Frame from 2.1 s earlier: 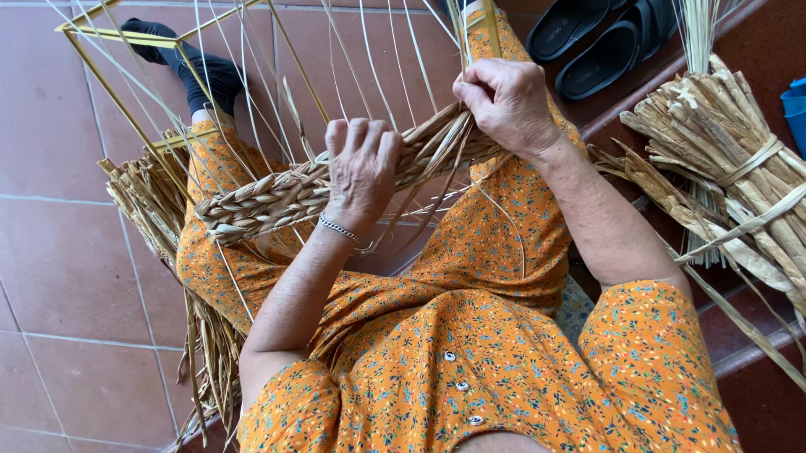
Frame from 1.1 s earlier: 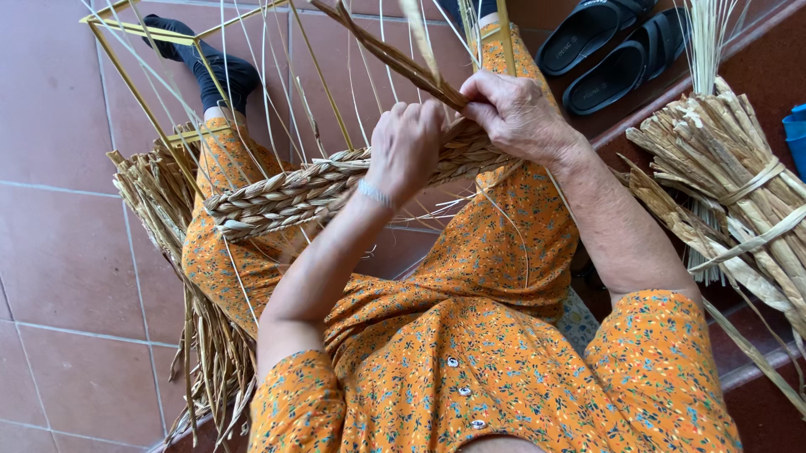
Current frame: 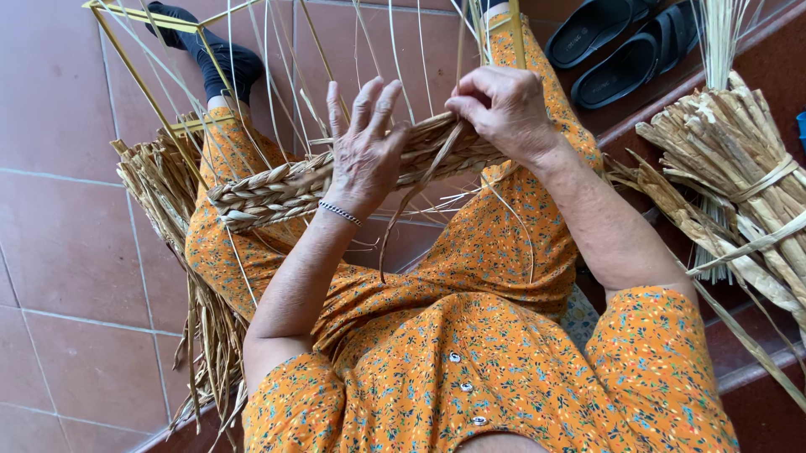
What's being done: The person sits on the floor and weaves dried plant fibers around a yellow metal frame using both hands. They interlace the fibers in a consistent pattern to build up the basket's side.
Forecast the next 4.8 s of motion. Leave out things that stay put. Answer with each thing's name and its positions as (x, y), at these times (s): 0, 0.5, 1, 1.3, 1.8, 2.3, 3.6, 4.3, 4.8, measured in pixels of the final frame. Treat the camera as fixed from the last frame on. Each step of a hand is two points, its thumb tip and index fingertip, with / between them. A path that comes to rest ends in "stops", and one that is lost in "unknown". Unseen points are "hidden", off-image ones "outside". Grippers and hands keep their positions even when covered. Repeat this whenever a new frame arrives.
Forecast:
yellow metal basket frame with woven side: (355, 161) (357, 158) (361, 156) (363, 156) (364, 157) (370, 157) (375, 155) (376, 156) (376, 136)
left hand: (409, 137)/(405, 129) (394, 159)/(392, 157) (429, 130)/(431, 105) (422, 62)/(415, 69) (419, 150)/(386, 90) (400, 164)/(387, 140) (393, 88)/(393, 98) (388, 151)/(383, 139) (408, 162)/(407, 150)
right hand: (447, 99)/(455, 95) (453, 112)/(441, 101) (453, 106)/(453, 100) (448, 102)/(454, 99) (444, 121)/(439, 121) (437, 99)/(441, 99) (435, 115)/(433, 104) (420, 110)/(425, 108) (420, 104)/(410, 99)

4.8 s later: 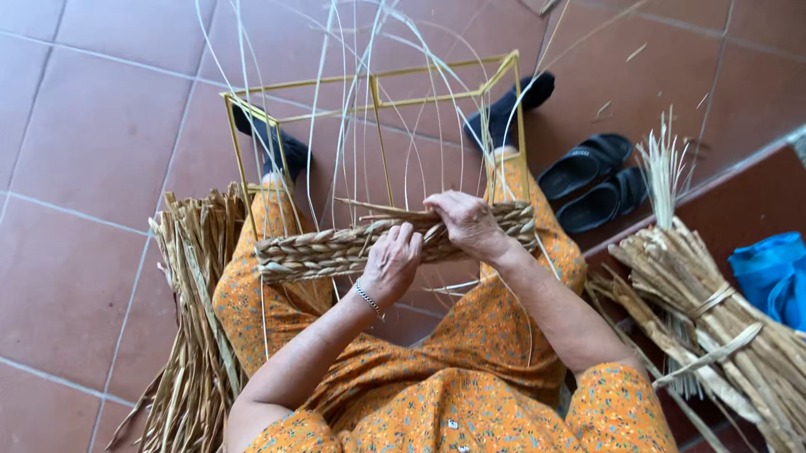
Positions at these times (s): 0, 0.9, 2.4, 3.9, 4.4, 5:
left hand: (415, 253)/(416, 243) (438, 180)/(433, 181) (344, 247)/(355, 219) (400, 230)/(395, 201) (383, 244)/(376, 244) (383, 237)/(383, 226)
right hand: (435, 206)/(428, 201) (451, 206)/(447, 206) (435, 204)/(437, 183) (419, 220)/(417, 217) (415, 206)/(423, 208) (412, 229)/(405, 215)

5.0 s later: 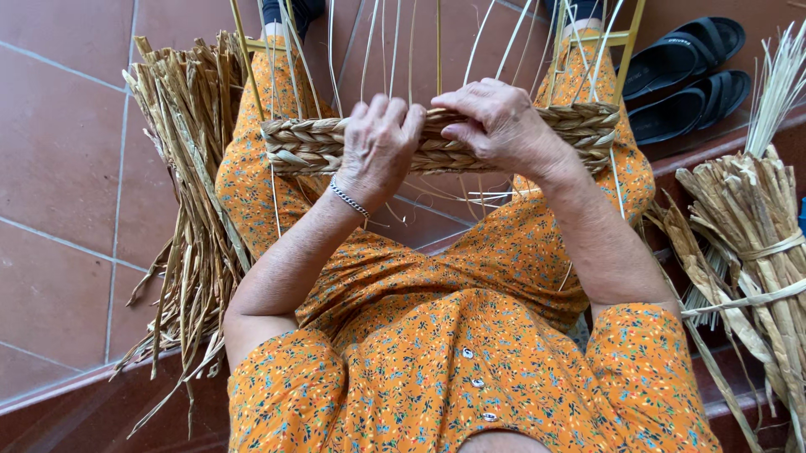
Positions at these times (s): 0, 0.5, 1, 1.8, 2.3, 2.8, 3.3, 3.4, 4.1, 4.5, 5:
yellow metal basket frame with woven side: (438, 128) (441, 128) (443, 130) (447, 135) (462, 127) (484, 121) (486, 119) (486, 119) (483, 120) (481, 118) (480, 113)
long pale dried fiber strand: hidden hidden hidden hidden hidden hidden hidden (234, 177) (216, 170) (210, 160) (239, 142)
left hand: (410, 128)/(412, 114) (433, 85)/(427, 67) (438, 80)/(426, 63) (400, 158)/(379, 143) (338, 141)/(320, 115) (230, 87)/(215, 81) (202, 82)/(201, 84) (236, 96)/(230, 94) (154, 75)/(167, 78) (139, 58)/(158, 70) unknown
right hand: (449, 122)/(443, 103) (454, 80)/(466, 64) (453, 97)/(439, 91) (442, 112)/(453, 82) (470, 115)/(477, 75) (492, 113)/(497, 72) (487, 114)/(489, 76) (487, 115)/(489, 78) (484, 112)/(485, 76) (481, 110)/(481, 74) (484, 105)/(485, 69)

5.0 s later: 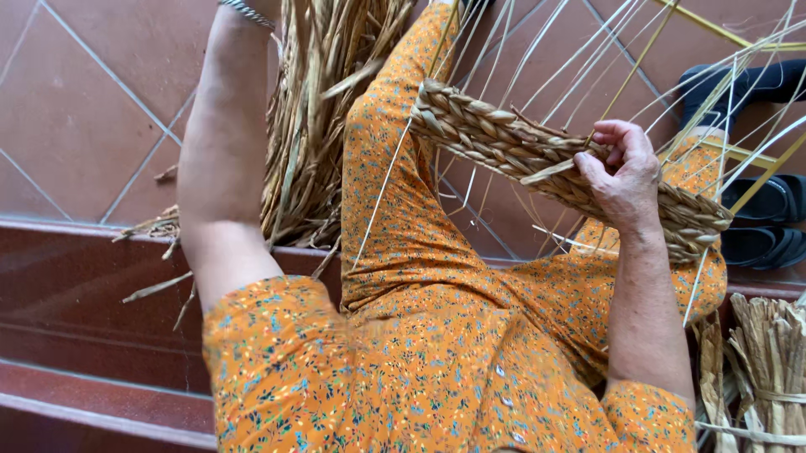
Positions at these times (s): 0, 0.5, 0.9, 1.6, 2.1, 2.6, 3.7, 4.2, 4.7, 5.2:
yellow metal basket frame with woven side: (573, 164) (561, 163) (549, 166) (547, 166) (548, 167) (548, 167) (553, 169) (569, 168) (584, 169) (575, 166)
long pale dried fiber strand: (350, 79) (399, 77) (444, 75) (449, 81) (450, 82) (449, 79) (399, 108) (445, 136) (441, 124) (430, 122)
right hand: (581, 158)/(599, 127) (566, 157)/(591, 126) (561, 165)/(574, 132) (554, 137)/(561, 132) (557, 132)/(549, 121) (547, 148)/(547, 133) (539, 140)/(535, 136) (570, 132)/(569, 137) (588, 136)/(591, 138) (577, 137)/(585, 128)

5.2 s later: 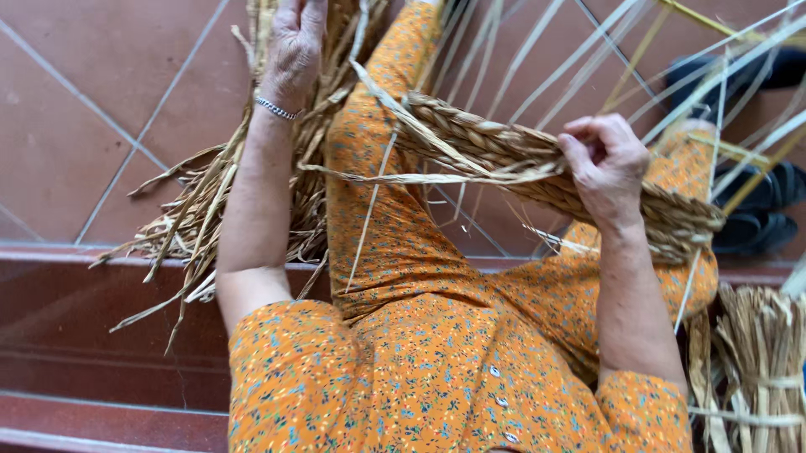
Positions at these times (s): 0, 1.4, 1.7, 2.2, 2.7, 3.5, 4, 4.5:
yellow metal basket frame with woven side: (564, 166) (543, 171) stops
long pale dried fiber strand: (416, 126) (371, 116) hidden hidden hidden hidden hidden hidden
long tan dried fiber strand: hidden (427, 102) (396, 78) (456, 51) (433, 67) (433, 121) (417, 94) (427, 76)
left hand: outside (460, 150)/(470, 142) (496, 106)/(509, 94) (543, 90)/(533, 89) (486, 139)/(504, 137) (414, 135)/(407, 127) (367, 39)/outside (443, 53)/(435, 24)
right hand: (565, 137)/(573, 127) (536, 137)/(531, 120) (522, 136)/(526, 128) (539, 149)/(535, 134) (519, 127)/(518, 120) (518, 117)/(522, 126) (518, 116)/(524, 126) (530, 109)/(532, 105)

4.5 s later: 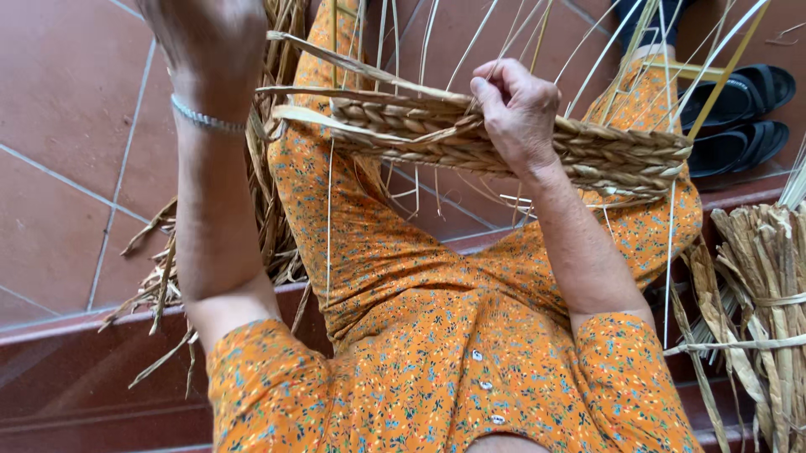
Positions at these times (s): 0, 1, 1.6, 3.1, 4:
long tan dried fiber strand: (365, 70) (369, 27) (357, 21) (352, 93) (341, 66)
left hand: (364, 46)/(348, 20) (442, 86)/(449, 74) (367, 96)/(377, 105) (335, 98)/(322, 99) (352, 82)/(365, 67)
right hand: (477, 77)/(478, 72) (475, 101)/(471, 93) (460, 88)/(456, 82) (463, 8)/(456, 9) (441, 94)/(443, 85)

